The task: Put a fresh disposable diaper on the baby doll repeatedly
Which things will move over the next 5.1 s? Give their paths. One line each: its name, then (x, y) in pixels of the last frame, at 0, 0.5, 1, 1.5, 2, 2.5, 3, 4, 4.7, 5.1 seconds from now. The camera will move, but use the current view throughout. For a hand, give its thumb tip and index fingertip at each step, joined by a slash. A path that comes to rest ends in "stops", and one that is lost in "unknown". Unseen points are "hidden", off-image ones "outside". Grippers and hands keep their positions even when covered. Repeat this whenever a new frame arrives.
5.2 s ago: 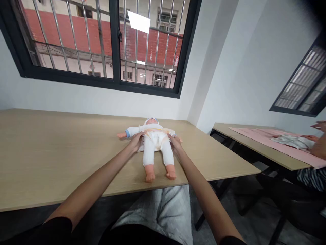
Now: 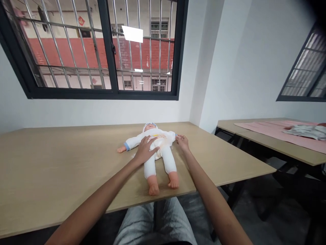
white disposable diaper: (157, 145) (155, 145) (153, 147) (150, 146) stops

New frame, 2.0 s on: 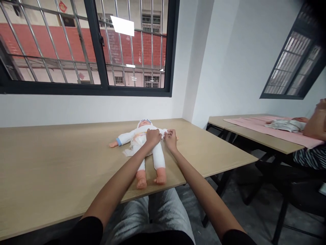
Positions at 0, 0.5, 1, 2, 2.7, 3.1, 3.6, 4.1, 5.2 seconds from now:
left hand: (159, 134)/(158, 135) (164, 134)/(159, 136) (162, 135)/(158, 137) (168, 139)/(161, 143) (168, 140)/(161, 142) (166, 140)/(161, 141) (164, 142)/(162, 143) unknown
right hand: (166, 132)/(168, 131) (169, 132)/(171, 132) (167, 131)/(169, 130) (172, 132)/(174, 130) (170, 130)/(173, 129) (168, 130)/(171, 129) (161, 131)/(162, 130) (152, 131)/(152, 128) (169, 135)/(170, 134)

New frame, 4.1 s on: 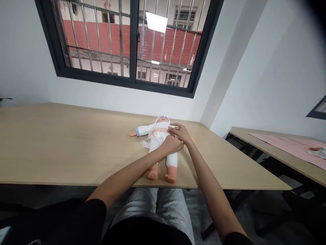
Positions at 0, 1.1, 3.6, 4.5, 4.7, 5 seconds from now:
right hand: (171, 129)/(171, 126) (185, 137)/(187, 136) (148, 136)/(149, 137) (156, 131)/(158, 125) (145, 137)/(147, 140) (142, 140)/(143, 137)

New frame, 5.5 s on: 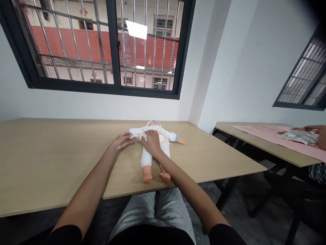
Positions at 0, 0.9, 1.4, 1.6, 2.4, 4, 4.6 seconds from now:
left hand: (133, 136)/(133, 135) (141, 135)/(140, 133) (139, 133)/(138, 130) (142, 133)/(141, 132) (149, 140)/(149, 134) unknown
right hand: (143, 137)/(144, 134) (134, 147)/(138, 143) (147, 136)/(149, 130) (143, 138)/(146, 132) (151, 129)/(150, 132) (181, 136)/(183, 138) (176, 134)/(177, 135)

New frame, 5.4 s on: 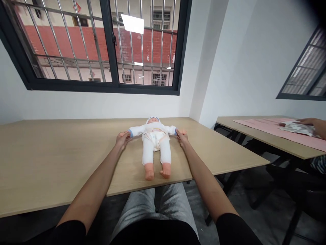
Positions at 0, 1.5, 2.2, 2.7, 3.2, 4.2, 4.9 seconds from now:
left hand: (132, 133)/(130, 134) (131, 135)/(128, 132) (129, 133)/(129, 134) (128, 132)/(128, 136) (128, 135)/(126, 133) (128, 134)/(126, 134) (124, 133)/(124, 135)

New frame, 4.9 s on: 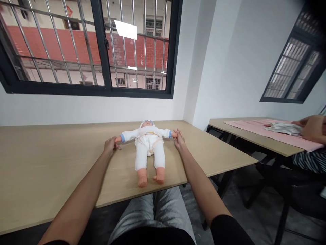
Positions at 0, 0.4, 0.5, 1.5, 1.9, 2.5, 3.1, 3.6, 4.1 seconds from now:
left hand: (117, 138)/(117, 140) (117, 136)/(116, 139) (117, 136)/(116, 139) (115, 137)/(115, 139) (115, 137)/(115, 140) (116, 138)/(116, 140) (114, 138)/(114, 141) (123, 137)/(119, 137) (124, 138)/(122, 139)
right hand: (178, 130)/(177, 129) (178, 131)/(176, 131) (177, 131)/(176, 131) (175, 132)/(176, 123) (178, 133)/(182, 126) (173, 136)/(173, 131) (177, 136)/(177, 134) stops

